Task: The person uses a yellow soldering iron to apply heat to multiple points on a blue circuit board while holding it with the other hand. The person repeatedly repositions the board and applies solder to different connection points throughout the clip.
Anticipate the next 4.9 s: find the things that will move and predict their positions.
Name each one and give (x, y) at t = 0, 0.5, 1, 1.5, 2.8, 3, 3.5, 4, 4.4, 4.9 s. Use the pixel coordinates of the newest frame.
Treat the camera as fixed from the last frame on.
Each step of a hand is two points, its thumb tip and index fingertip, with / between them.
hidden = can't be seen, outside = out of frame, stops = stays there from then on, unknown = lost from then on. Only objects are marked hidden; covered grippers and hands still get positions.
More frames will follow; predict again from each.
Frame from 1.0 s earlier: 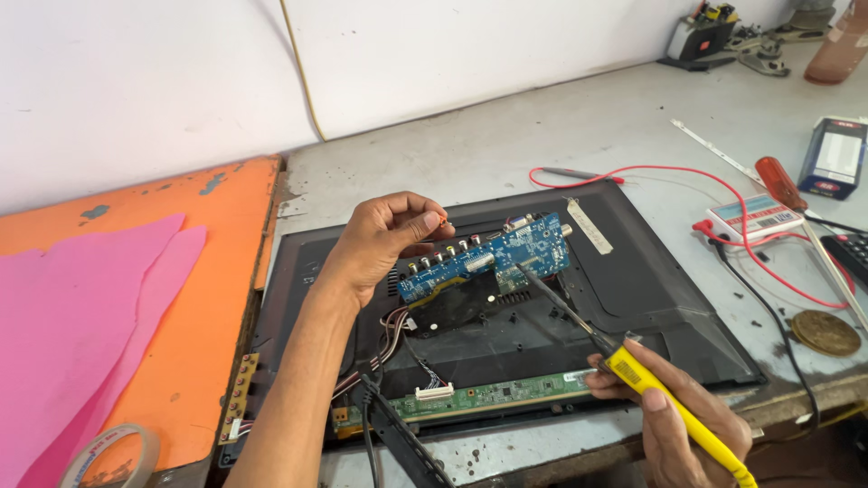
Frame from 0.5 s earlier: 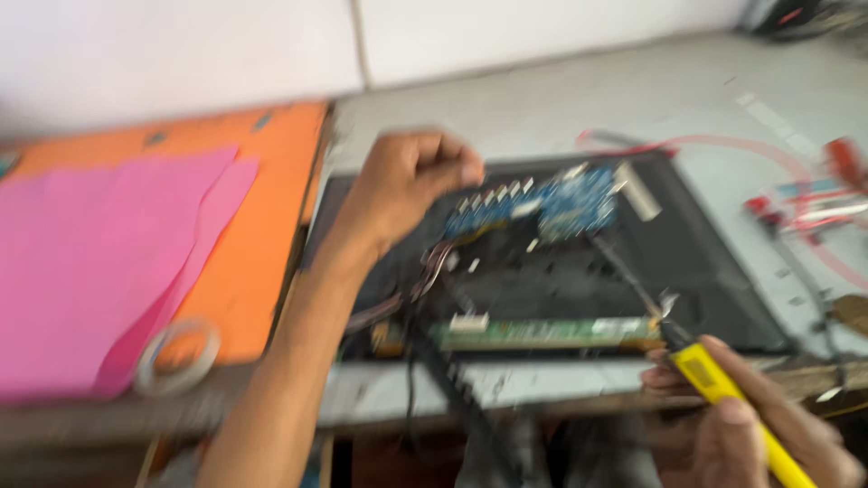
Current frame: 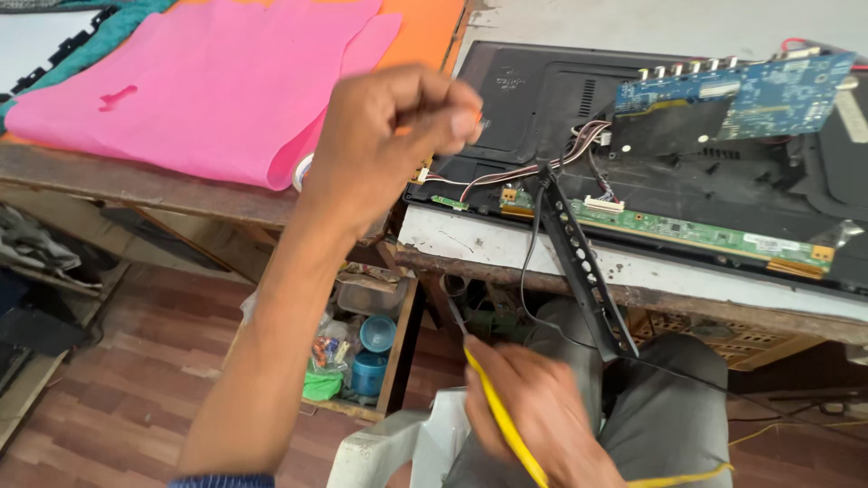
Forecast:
yellow soldering iron: (494, 401) (508, 370) (522, 340) stops
small orange capacitor: (477, 118) (653, 258) (825, 395) (844, 418) (815, 423) (813, 422) (826, 431) (847, 442) (849, 449) (828, 431)
left hand: (470, 120)/(471, 113) (653, 263)/(659, 242) (804, 409)/(810, 385) (830, 429)/(830, 401) (803, 424)/(806, 406) (794, 420)/(802, 403) (813, 430)/(818, 409) (840, 441)/(865, 429) (847, 452)/outside (834, 436)/(851, 416)
right hand: (480, 380)/(477, 347) (503, 353)/(497, 334) (805, 454)/(815, 428) (867, 447)/outside (837, 438)/outside (831, 440)/outside (846, 443)/outside outside outside/(855, 439) outside/(864, 430)

